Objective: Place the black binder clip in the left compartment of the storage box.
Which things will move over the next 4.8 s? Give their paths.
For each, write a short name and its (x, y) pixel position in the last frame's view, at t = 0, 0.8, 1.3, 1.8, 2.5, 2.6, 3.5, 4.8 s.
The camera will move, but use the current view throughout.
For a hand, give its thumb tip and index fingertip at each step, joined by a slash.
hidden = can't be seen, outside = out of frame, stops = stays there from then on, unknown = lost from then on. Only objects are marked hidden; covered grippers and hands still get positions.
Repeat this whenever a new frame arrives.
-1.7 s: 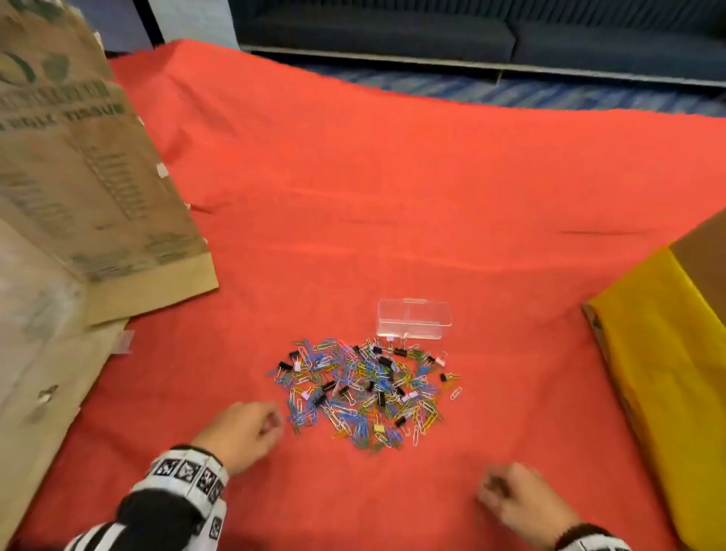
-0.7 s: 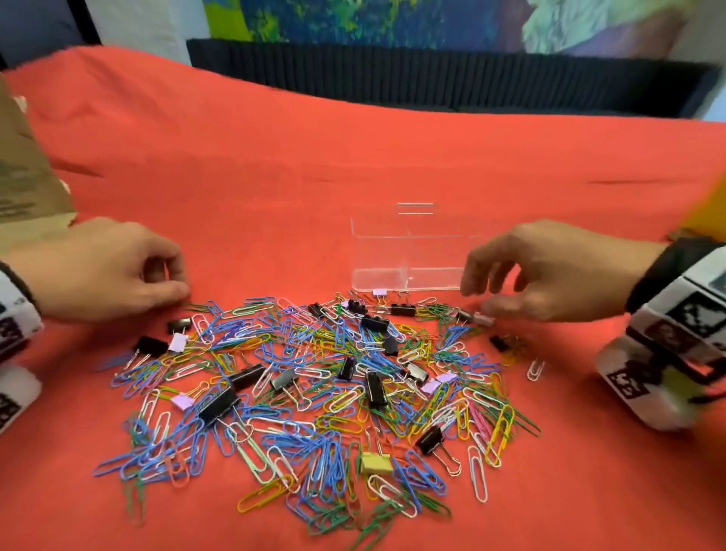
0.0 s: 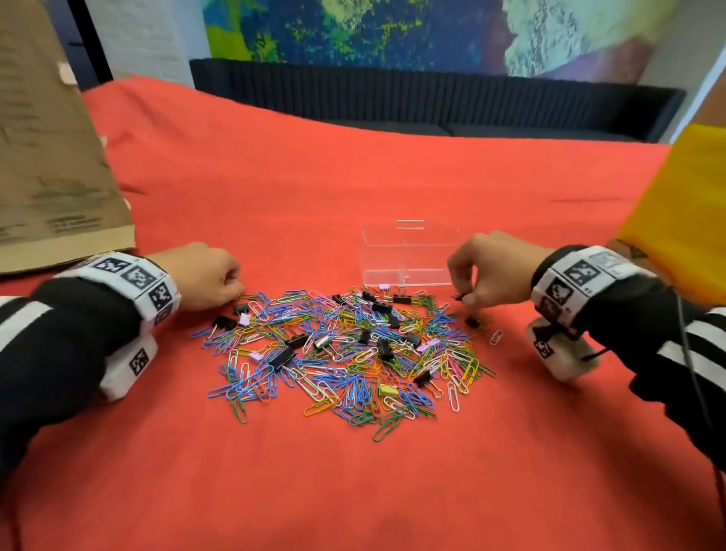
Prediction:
small pink binder clip: (463, 298) (383, 270) (383, 270) (383, 270) (383, 270) (383, 270) (383, 270) hidden
black binder clip: (402, 300) (402, 300) (402, 300) (402, 304) (414, 310) (414, 309) (393, 236) hidden
right hand: (467, 304)/(466, 297) (396, 225)/(402, 226) (465, 324)/(458, 318) (408, 305)/(393, 297) (419, 311)/(395, 311) (419, 310)/(398, 315) (388, 224)/(372, 224) (393, 312)/(386, 299)

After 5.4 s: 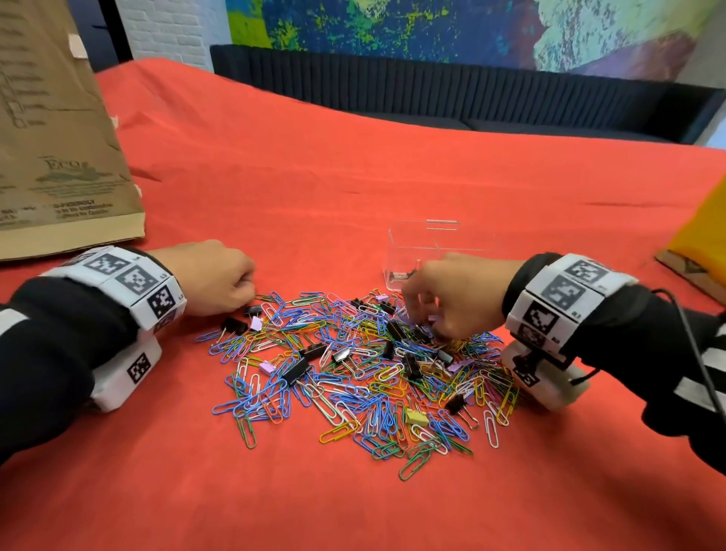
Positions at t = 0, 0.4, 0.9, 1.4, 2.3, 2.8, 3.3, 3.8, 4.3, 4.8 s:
black binder clip: (421, 333) (421, 333) (415, 309) (417, 221) hidden hidden hidden (396, 278) stops
small black binder clip: (387, 308) (387, 308) (387, 308) (387, 308) hidden hidden hidden (419, 273) (413, 232) (407, 268)
right hand: (436, 323)/(418, 327) (421, 306)/(394, 309) (423, 318)/(417, 300) (428, 224)/(418, 215) (405, 310)/(389, 302) (398, 303)/(380, 298) (401, 308)/(387, 301) (427, 273)/(414, 274) (427, 227)/(413, 228) (477, 319)/(428, 310)

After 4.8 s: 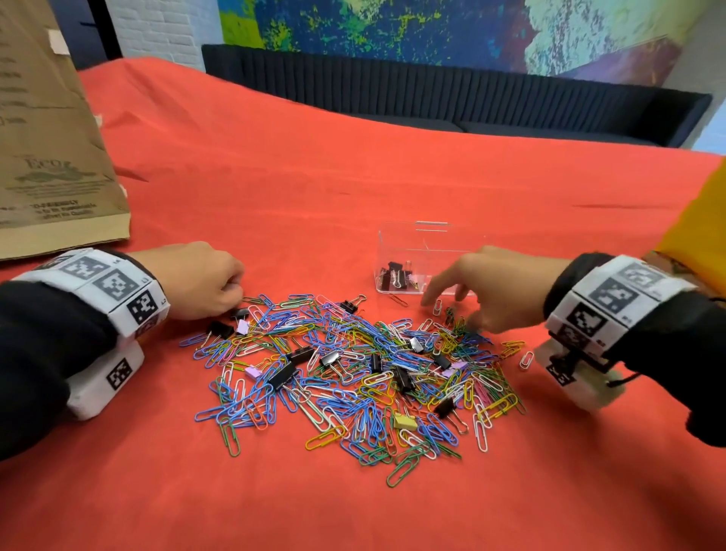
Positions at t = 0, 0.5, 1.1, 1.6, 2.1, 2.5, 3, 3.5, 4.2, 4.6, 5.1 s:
bunch of green, yellow and white paper clips: (456, 320) (462, 327) (459, 224) (449, 281) (449, 281) (449, 281) hidden hidden hidden hidden hidden
bunch of blue and yellow paper clips: hidden hidden hidden (479, 342) (481, 330) (483, 220) (449, 282) (449, 282) (449, 282) (449, 282) hidden
yellow paper clip: (512, 345) (512, 345) (512, 345) (512, 345) (512, 345) (512, 345) (512, 345) (510, 334) (508, 317) (454, 240) hidden
right hand: (467, 320)/(418, 312) (473, 320)/(457, 321) (465, 227)/(465, 230) (489, 299)/(469, 296) (486, 334)/(478, 331) (487, 219)/(478, 217) (484, 235)/(478, 235) (498, 358)/(449, 326) (496, 304)/(490, 304) (470, 235)/(459, 234) (517, 371)/(452, 332)

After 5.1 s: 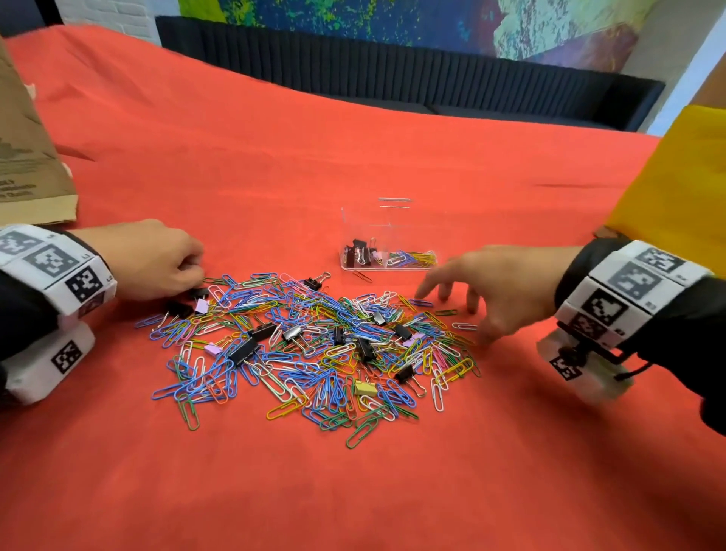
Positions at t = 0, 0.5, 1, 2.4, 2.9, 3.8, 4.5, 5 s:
bunch of yellow, white and blue paper clips: (442, 316) (424, 320) (428, 258) hidden (411, 259) hidden hidden hidden
bunch of orange and green paper clips: hidden hidden hidden (405, 304) (419, 216) hidden hidden hidden
bunch of blue paper clips: hidden hidden hidden hidden (374, 311) (374, 311) (426, 210) (401, 255)
right hand: (472, 338)/(413, 304) (432, 310)/(420, 319) (452, 258)/(442, 259) (414, 299)/(403, 305) (427, 198)/(416, 198) (405, 311)/(350, 301) (434, 221)/(425, 220) (435, 249)/(419, 250)

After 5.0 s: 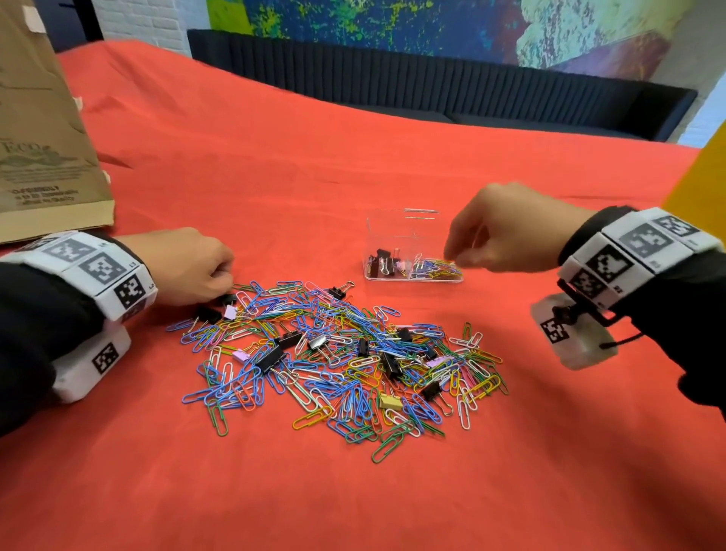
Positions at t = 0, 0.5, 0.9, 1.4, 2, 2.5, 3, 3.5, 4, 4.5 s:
bunch of blue and pink paper clips: hidden hidden (469, 340) (465, 337) (481, 287) (451, 222) hidden hidden hidden hidden
bunch of green and red paper clips: hidden hidden hidden hidden hidden hidden (460, 345) (453, 325) (446, 215) (434, 266)
right hand: (461, 262)/(444, 263) (472, 352)/(439, 343) (473, 329)/(465, 327) (469, 345)/(441, 337) (486, 288)/(477, 282) (451, 216)/(443, 212) (476, 344)/(418, 323) (461, 333)/(449, 329) (462, 213)/(446, 215) (480, 307)/(450, 295)

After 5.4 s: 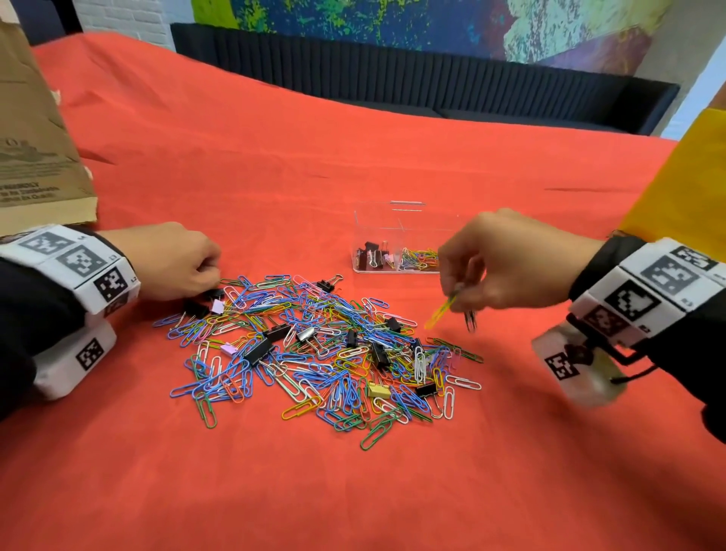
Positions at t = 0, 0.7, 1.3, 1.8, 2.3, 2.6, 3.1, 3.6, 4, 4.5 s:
bunch of yellow and dark paper clips: (450, 309) (420, 257) stops
black binder clip: hidden hidden (435, 355) (446, 321) (453, 299) (441, 315) (443, 298) (448, 308) (451, 324) (434, 330)
right hand: (455, 306)/(452, 297) (450, 200)/(441, 199) (426, 373)/(400, 343) (445, 342)/(440, 315) (447, 319)/(436, 299) (437, 331)/(426, 320) (433, 315)/(433, 304) (450, 312)/(438, 314) (441, 341)/(433, 342) (433, 340)/(412, 359)

